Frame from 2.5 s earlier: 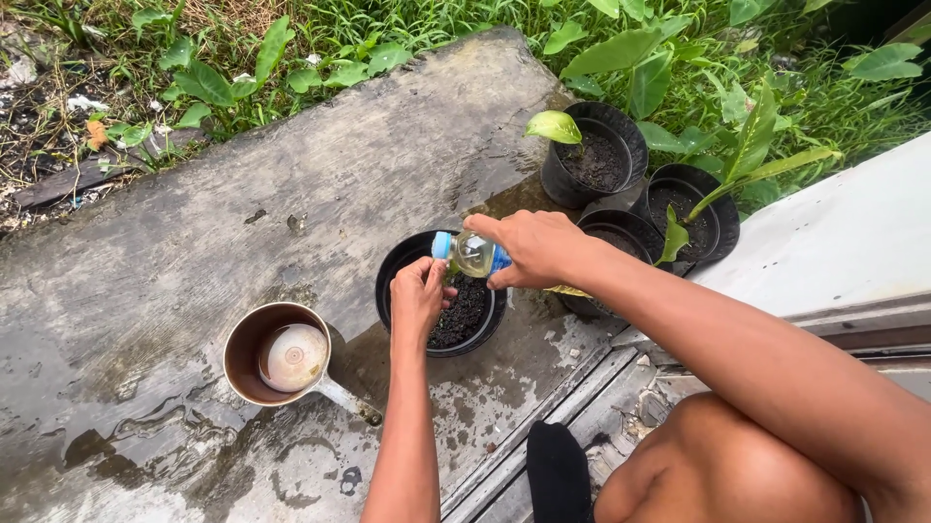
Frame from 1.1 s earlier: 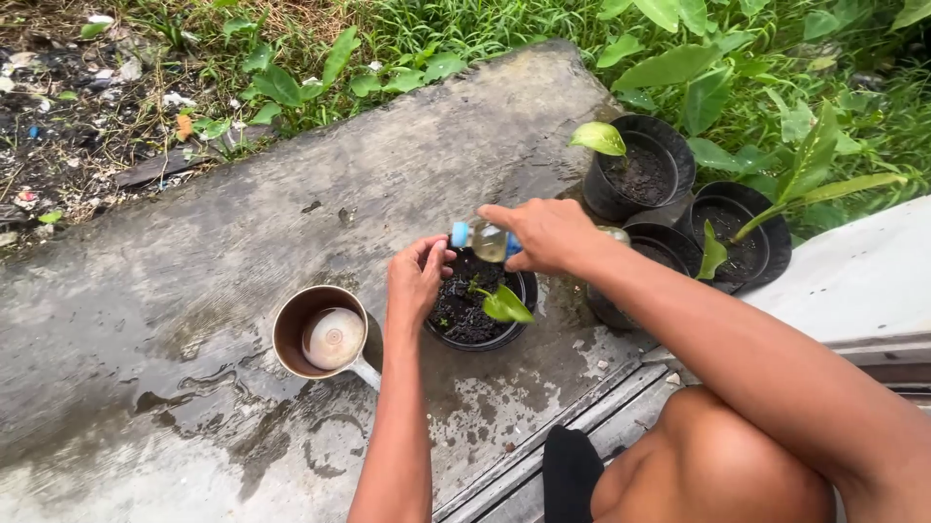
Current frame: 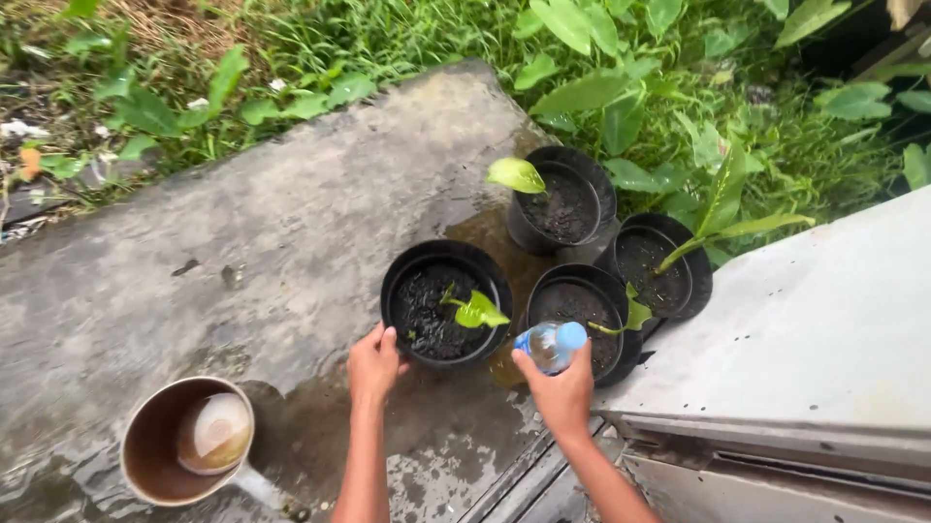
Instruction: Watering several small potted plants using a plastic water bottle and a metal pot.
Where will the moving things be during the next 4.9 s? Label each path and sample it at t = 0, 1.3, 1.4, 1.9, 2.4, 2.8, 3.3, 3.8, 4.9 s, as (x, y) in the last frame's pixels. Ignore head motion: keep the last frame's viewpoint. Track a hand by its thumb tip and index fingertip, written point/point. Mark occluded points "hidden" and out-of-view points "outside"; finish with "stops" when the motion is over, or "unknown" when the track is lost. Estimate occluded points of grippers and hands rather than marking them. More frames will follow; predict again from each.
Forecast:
clear plastic water bottle: (534, 353) (477, 348) (462, 350) (284, 403) (297, 420) (300, 413) (284, 416) (269, 429) (269, 429)
light blue bottle cap: (572, 336) (501, 341) (486, 340) (293, 384) (297, 398) (285, 405) (241, 396) outside hidden
rusty metal pot with handle: (189, 440) (189, 440) (189, 440) (189, 440) (189, 440) (189, 440) (189, 440) (190, 437) (75, 507)
black plant pot with seedling: (445, 304) (476, 254) stops
left hand: (390, 333)/(392, 321) (418, 259)/(408, 245) (401, 271)/(404, 265) (214, 448)/(212, 441) (309, 410)/(288, 378) (305, 403)/(276, 401) (271, 389)/(238, 391) outside outside
right hand: (517, 351)/(555, 336) (455, 361)/(491, 329) (442, 365)/(478, 326) (282, 424)/(288, 365) (299, 434)/(283, 372) (302, 420)/(291, 377) (277, 445)/(283, 376) (245, 476)/(255, 488) (190, 512)/outside

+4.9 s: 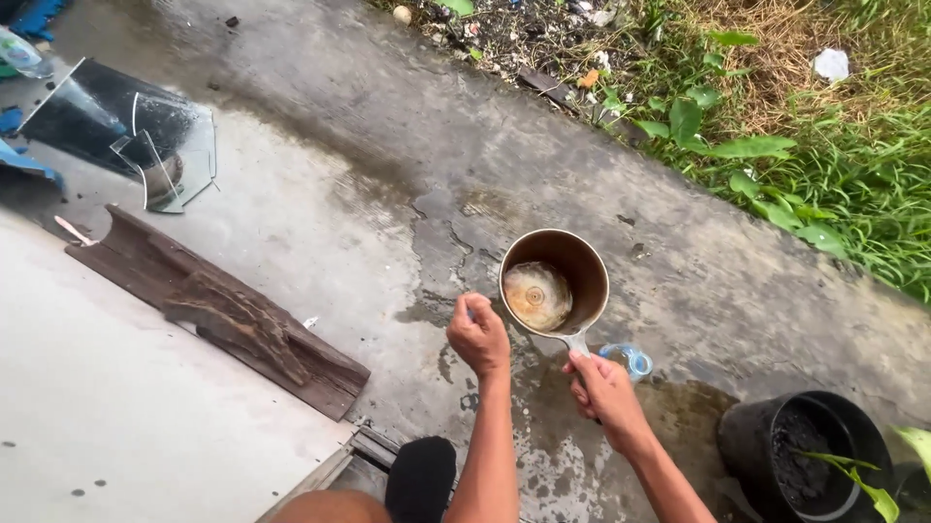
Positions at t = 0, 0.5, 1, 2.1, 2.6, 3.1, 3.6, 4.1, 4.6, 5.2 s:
rusty metal pot with handle: (553, 283) (548, 285) (561, 287) (755, 375) (748, 362) (737, 358) (739, 357) (735, 353) stops
left hand: (469, 299)/(487, 304) (467, 306)/(478, 303) (484, 297)/(497, 304) (633, 371)/(638, 345) stops
right hand: (574, 350)/(568, 378) (569, 353)/(564, 380) (580, 359)/(572, 384) (729, 469)/(721, 456) (714, 454)/(709, 448) (706, 451)/(704, 437) (710, 451)/(710, 435) stops

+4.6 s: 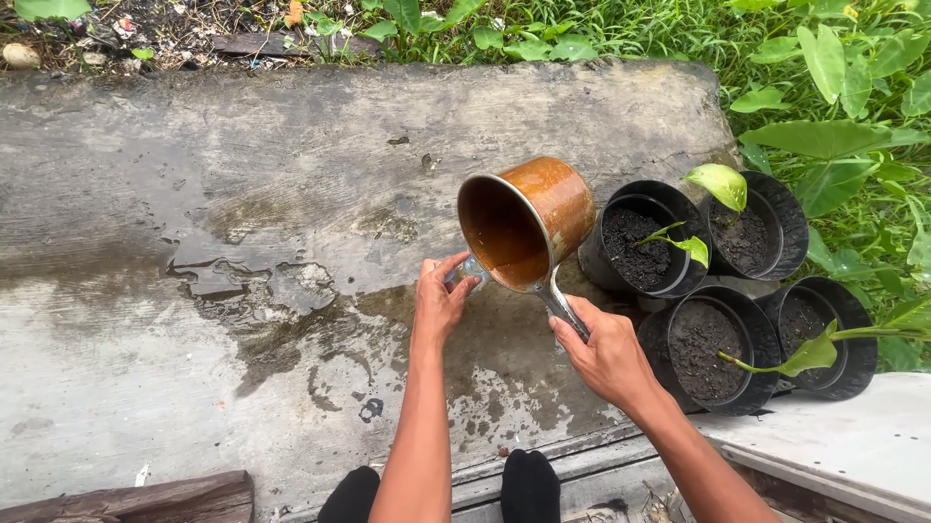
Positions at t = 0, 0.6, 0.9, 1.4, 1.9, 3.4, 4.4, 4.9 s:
light blue bottle cap: hidden hidden hidden hidden hidden (447, 196) (472, 278) (465, 279)
rusty metal pot with handle: (525, 222) (522, 219) (520, 218) (516, 218) (506, 222) (526, 189) (550, 257) (544, 241)
left hand: (480, 282)/(469, 256) (478, 281)/(467, 257) (478, 282)/(468, 257) (476, 282)/(466, 258) (473, 286)/(464, 260) (456, 219)/(452, 193) (462, 291)/(476, 271) (455, 292)/(474, 268)
right hand: (557, 325)/(551, 309) (557, 324)/(551, 306) (556, 322)/(551, 306) (551, 324)/(546, 306) (542, 328)/(541, 308) (530, 274)/(529, 282) (545, 333)/(558, 323) (547, 320)/(555, 306)

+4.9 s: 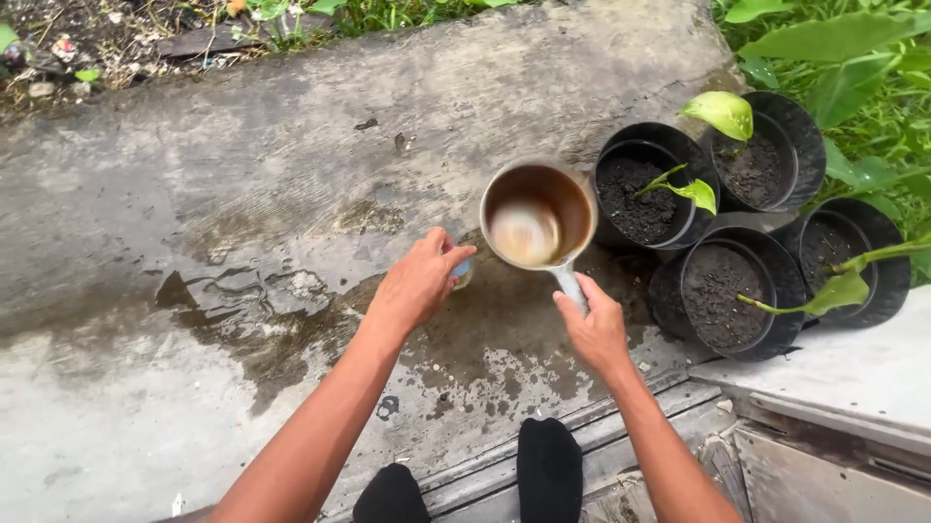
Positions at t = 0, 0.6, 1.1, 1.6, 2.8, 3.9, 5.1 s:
rusty metal pot with handle: (538, 215) (349, 182) (151, 395) (145, 405) stops
left hand: (452, 283)/(468, 254) (234, 333)/(239, 331) (174, 472)/(173, 462) (150, 450)/(146, 443) (468, 292)/(460, 242) (461, 304)/(453, 240) (462, 298)/(452, 248)
right hand: (553, 297)/(561, 279) (424, 263)/(427, 241) (244, 402)/(244, 380) (220, 399)/(229, 374) (451, 263)/(482, 252) (450, 281)/(452, 255) (448, 288)/(453, 249)

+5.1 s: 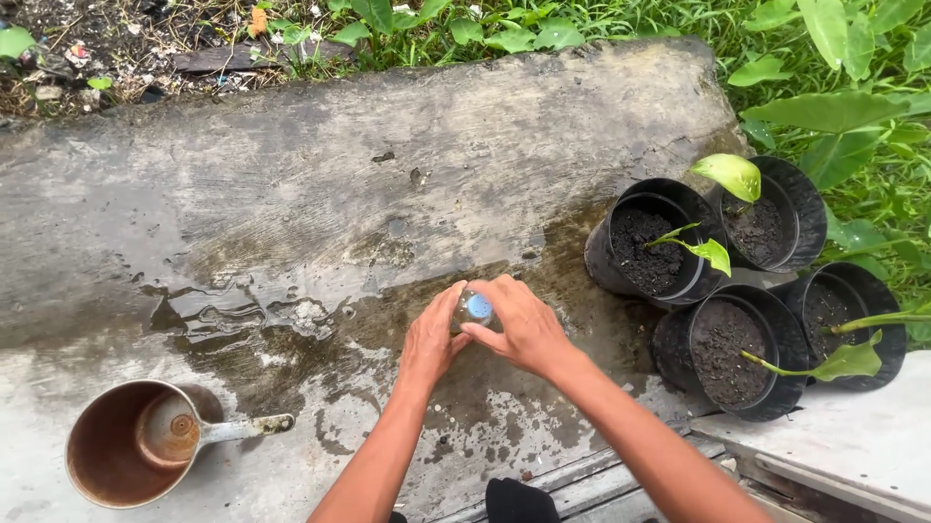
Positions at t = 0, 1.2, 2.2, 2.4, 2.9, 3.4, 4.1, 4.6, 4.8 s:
clear plastic water bottle: (470, 312) (463, 309) (463, 309) (464, 310) (538, 317) (784, 322) (829, 318) outside outside
light blue bottle cap: (477, 305) (472, 304) (472, 304) (472, 306) (553, 270) (779, 232) (822, 230) outside outside
left hand: (472, 338)/(466, 286) (423, 347)/(395, 281) (458, 340)/(447, 279) (427, 330)/(444, 288) (470, 290)/(492, 254) (635, 241)/(638, 216) (672, 243)/(686, 219) (720, 235)/(731, 209) (742, 218)/(743, 192)
right hand: (464, 329)/(470, 290) (514, 338)/(519, 270) (492, 325)/(489, 290) (455, 348)/(475, 283) (514, 340)/(545, 304) (756, 330)/(817, 277) (806, 326)/(850, 280) (902, 288)/outside (905, 264)/outside

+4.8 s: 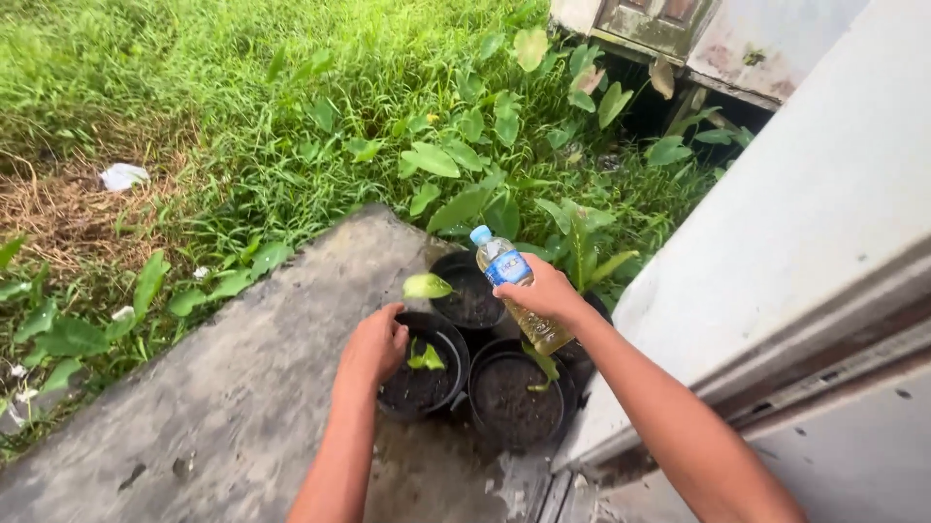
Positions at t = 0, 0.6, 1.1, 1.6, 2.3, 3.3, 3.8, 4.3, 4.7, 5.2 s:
clear plastic water bottle: (518, 286) (516, 268) (534, 275) (533, 285) (520, 361) (559, 382) (476, 375) (439, 372) (394, 403) outside
light blue bottle cap: (480, 235) (484, 221) (507, 229) (501, 240) (473, 297) (519, 315) (431, 316) (389, 320) (353, 349) outside
left hand: (404, 328)/(400, 309) (388, 339)/(386, 319) (408, 337)/(407, 318) (412, 339)/(412, 320) (434, 344)/(435, 328) (451, 350)/(453, 335) (365, 370)/(363, 360) (364, 400)/(359, 391) (336, 420)/(330, 408) outside
right hand: (487, 298)/(512, 259) (496, 275)/(513, 246) (509, 283)/(532, 255) (517, 291)/(534, 262) (483, 371)/(504, 333) (531, 388)/(554, 352) (449, 386)/(467, 345) (407, 387)/(427, 347) (373, 427)/(384, 374) outside/(275, 512)

